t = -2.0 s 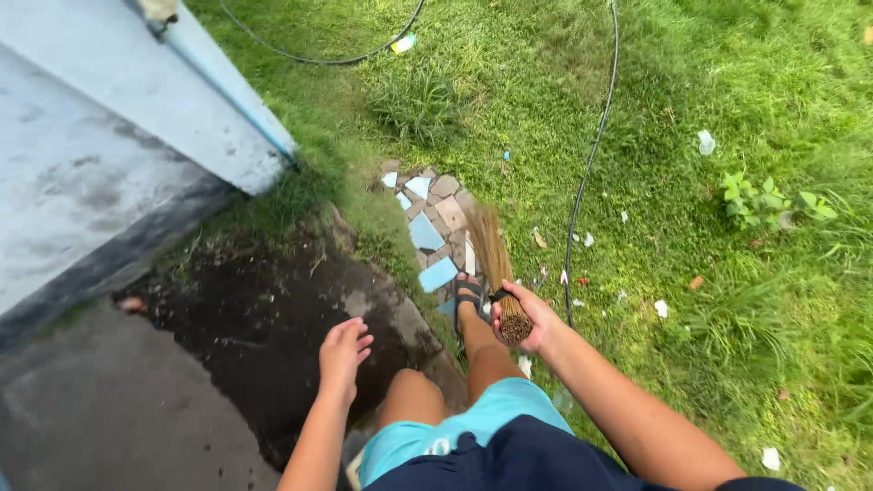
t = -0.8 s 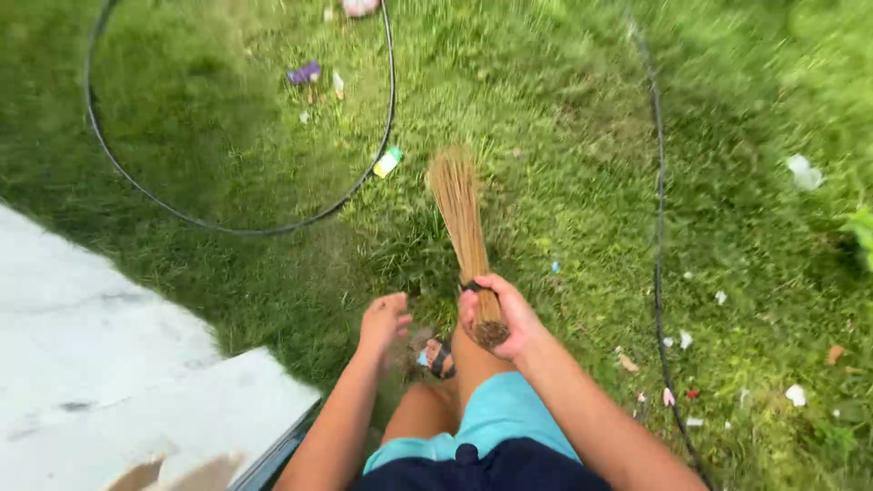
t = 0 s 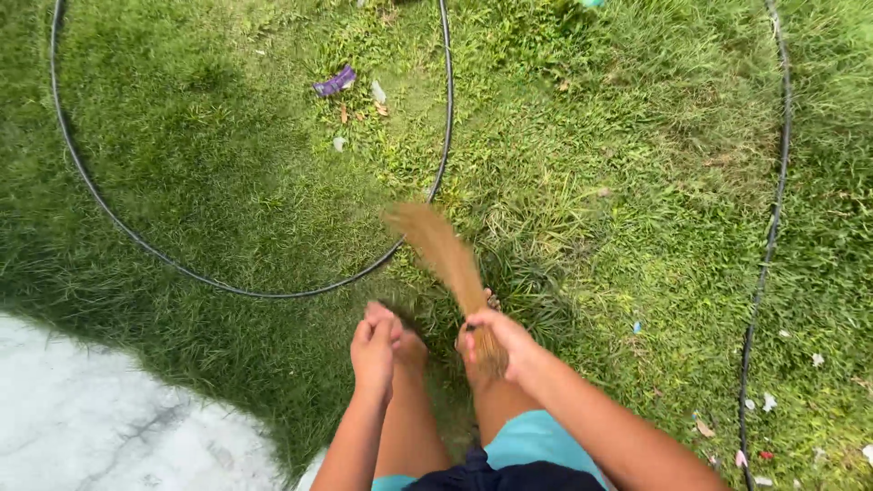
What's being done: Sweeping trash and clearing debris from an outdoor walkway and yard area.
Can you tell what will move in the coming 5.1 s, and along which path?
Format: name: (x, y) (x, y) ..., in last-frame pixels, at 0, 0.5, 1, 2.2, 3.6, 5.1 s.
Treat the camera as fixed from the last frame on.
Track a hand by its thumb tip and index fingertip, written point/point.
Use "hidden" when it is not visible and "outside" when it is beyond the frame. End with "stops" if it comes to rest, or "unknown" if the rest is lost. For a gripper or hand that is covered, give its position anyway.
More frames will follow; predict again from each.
brown stick broom: (453, 273) (298, 177) (205, 77) (296, 41) outside (439, 100)
small whitish plastic scrap: (378, 93) (378, 93) (378, 93) (391, 108) hidden hidden
left hand: (387, 318)/(390, 314) (247, 212)/(254, 211) (157, 112)/(171, 118) (185, 23)/(196, 30) outside (354, 17)/(359, 27)
right hand: (471, 316)/(470, 325) (320, 223)/(319, 235) (225, 127)/(221, 134) (227, 85)/(223, 95) outside (350, 111)/(344, 114)

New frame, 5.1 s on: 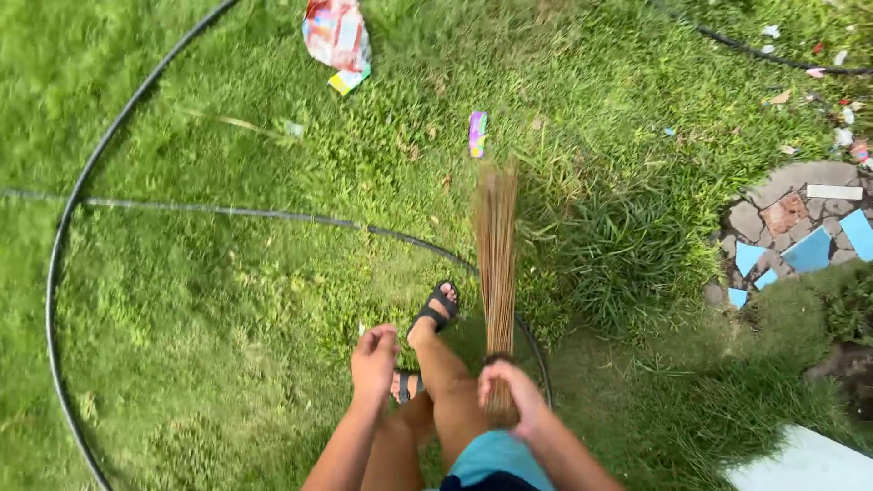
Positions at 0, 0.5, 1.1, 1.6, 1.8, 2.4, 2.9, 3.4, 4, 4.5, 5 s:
brown stick broom: (496, 280) (413, 122) (377, 99) (392, 48) (447, 37) (449, 127) (482, 97) (455, 137) (515, 90) (452, 104) (578, 135)
large red snack bag: (336, 33) (336, 33) (336, 33) (427, 13) (663, 42) (860, 156) stops
green, white and yellow sachet: (348, 79) (348, 79) (348, 79) (571, 59) (689, 48) (756, 150) stops
purple sachet: (477, 134) (477, 134) (477, 134) (477, 134) outside (493, 12) outside (499, 22) outside (644, 67) (644, 67)
left hand: (390, 331)/(393, 327) (404, 227)/(427, 241) (351, 157)/(361, 173) (374, 89)/(359, 107) (399, 91)/(408, 110) (435, 181)/(429, 188) (461, 168)/(454, 162) (446, 187)/(436, 188) (490, 137)/(482, 139) (425, 124)/(427, 128) (421, 126)/(426, 132)
right hand: (488, 369)/(490, 375) (405, 247)/(406, 250) (333, 178)/(330, 187) (354, 92)/(352, 102) (376, 114)/(376, 121) (424, 209)/(419, 216) (443, 190)/(439, 194) (433, 216)/(435, 219) (471, 159)/(468, 162) (438, 162)/(436, 168) (568, 197)/(557, 201)

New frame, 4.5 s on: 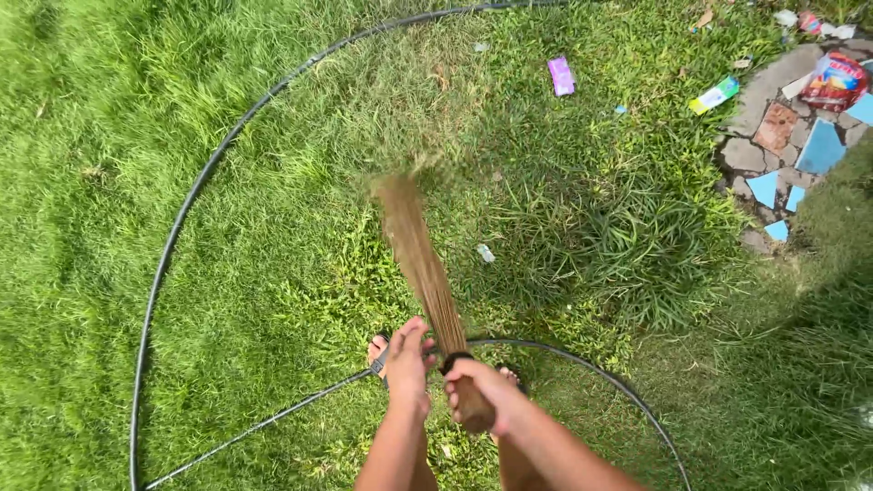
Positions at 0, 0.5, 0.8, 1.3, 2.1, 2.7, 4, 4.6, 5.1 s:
brown stick broom: (432, 293) (572, 282) (579, 306) (577, 389) (586, 322) (584, 272) (597, 421) (638, 407) (626, 395)
small whitish plastic scrap: (486, 252) (486, 252) (487, 249) (516, 262) hidden hidden hidden hidden hidden
left hand: (419, 327)/(420, 319) (417, 332)/(422, 327) (432, 326)/(435, 321) (442, 331)/(446, 328) (444, 328)/(447, 323) (417, 309)/(420, 305) (570, 470)/(554, 465) (597, 442)/(589, 452) (590, 437)/(578, 448)
right hand: (452, 362)/(453, 365) (601, 361)/(591, 361) (625, 350)/(620, 354) (629, 427)/(619, 428) (606, 419)/(590, 408) (593, 365)/(582, 356) (533, 473)/(524, 475) (591, 435)/(588, 433) (575, 440)/(565, 433)

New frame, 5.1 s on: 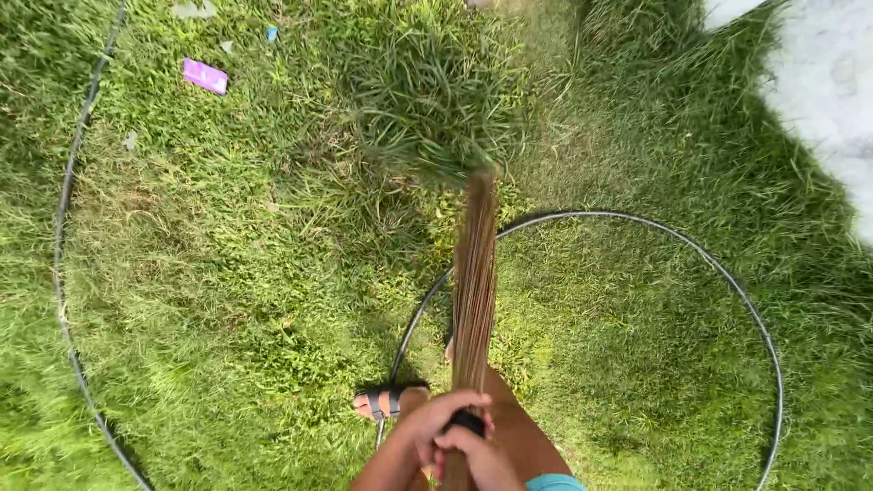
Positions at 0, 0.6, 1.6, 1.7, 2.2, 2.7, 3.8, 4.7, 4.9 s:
brown stick broom: (472, 321) (462, 263) (282, 250) (324, 244) (455, 172) (336, 145) (132, 34) outside outside
left hand: (476, 387)/(481, 401) (449, 350)/(451, 361) (413, 351)/(406, 350) (418, 365)/(415, 360) (480, 290)/(472, 284) (346, 199)/(358, 215) (168, 91)/(185, 98) outside outside/(225, 5)
right hand: (439, 437)/(436, 432) (393, 407)/(394, 394) (410, 411)/(406, 401) (407, 438)/(399, 404) (441, 326)/(448, 309) (313, 224)/(316, 230) (100, 104)/(104, 116) (166, 8)/(179, 22) outside

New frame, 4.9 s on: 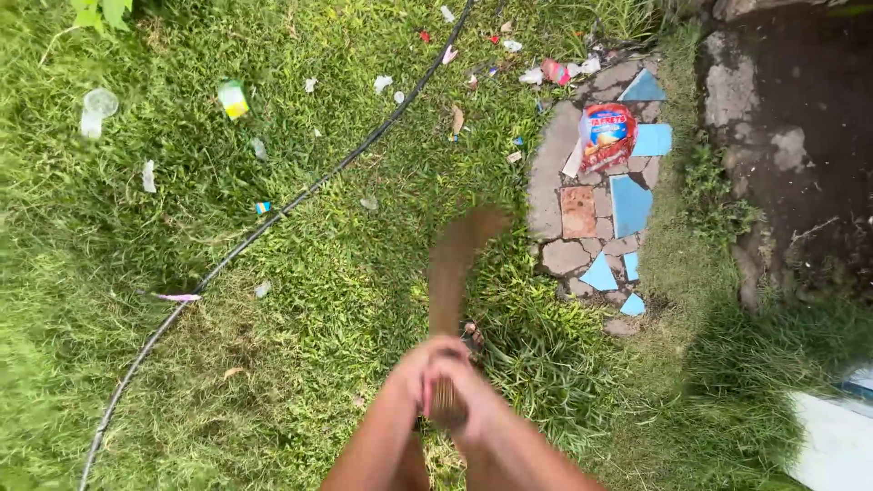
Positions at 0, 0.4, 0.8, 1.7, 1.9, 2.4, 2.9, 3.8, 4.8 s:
brown stick broom: (446, 307) (428, 316) (285, 316) (144, 369) (165, 369) (280, 275) (494, 245) (504, 215) (508, 190)
large red snack bag: (607, 136) (607, 136) (607, 136) (607, 136) (607, 136) (607, 136) (607, 136) (607, 136) outside
small teal wrapper: (262, 207) (262, 207) (221, 219) (123, 248) (129, 221) (138, 179) (138, 179) (138, 179) hidden
left hand: (462, 351)/(465, 360) (443, 380)/(454, 393) (366, 375)/(380, 392) (179, 392)/(191, 418) (237, 405)/(249, 423) (324, 315)/(327, 338) (480, 287)/(476, 302) (503, 259)/(501, 275) (524, 269)/(526, 283)
right hand: (429, 374)/(430, 380) (416, 446)/(416, 416) (362, 422)/(362, 426) (142, 440)/(146, 444) (239, 456)/(243, 466) (303, 351)/(306, 359) (447, 291)/(445, 298) (471, 271)/(468, 272) (516, 288)/(508, 288)

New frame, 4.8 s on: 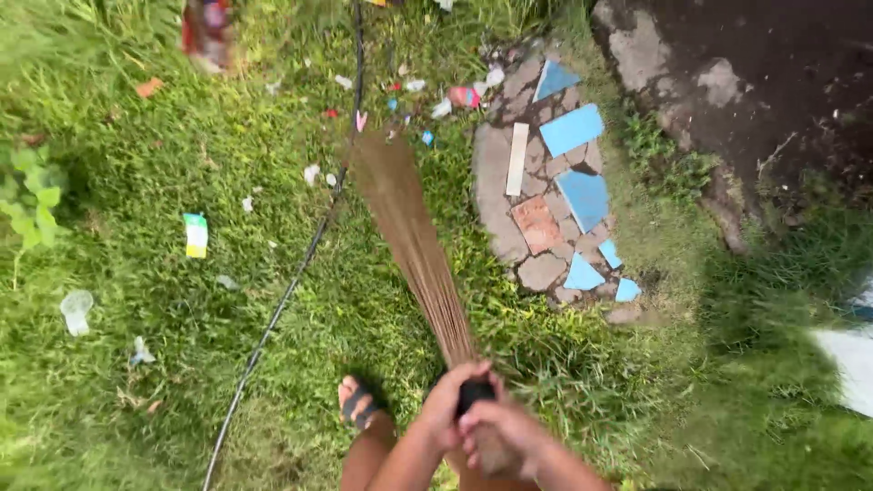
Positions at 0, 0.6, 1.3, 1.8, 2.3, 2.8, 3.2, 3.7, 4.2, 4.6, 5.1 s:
brown stick broom: (434, 293) (375, 296) (203, 269) (326, 176) (400, 123) (432, 67) (497, 6) outside outside outside outside
large red snack bag: (207, 30) (200, 66) stops
green, white and yellow sachet: (195, 235) (195, 235) (34, 214) (139, 268) stops
small pink-red wrapper: (464, 97) (464, 97) (464, 97) (464, 97) (439, 77) (416, 48) (415, 40) stops
left hand: (478, 361)/(484, 371) (386, 348)/(393, 363) (295, 291)/(305, 300) (363, 214)/(365, 228) (422, 158)/(426, 173) (468, 101)/(473, 120) (524, 48)/(529, 74) outside/(573, 13) outside outside/(590, 8) outside
right hand: (466, 403)/(463, 397) (348, 388)/(350, 394) (287, 318)/(296, 326) (340, 233)/(340, 241) (401, 174)/(400, 188) (463, 107)/(466, 119) (497, 57)/(495, 78) (573, 2)/(570, 21) outside (556, 77)/(548, 93) outside

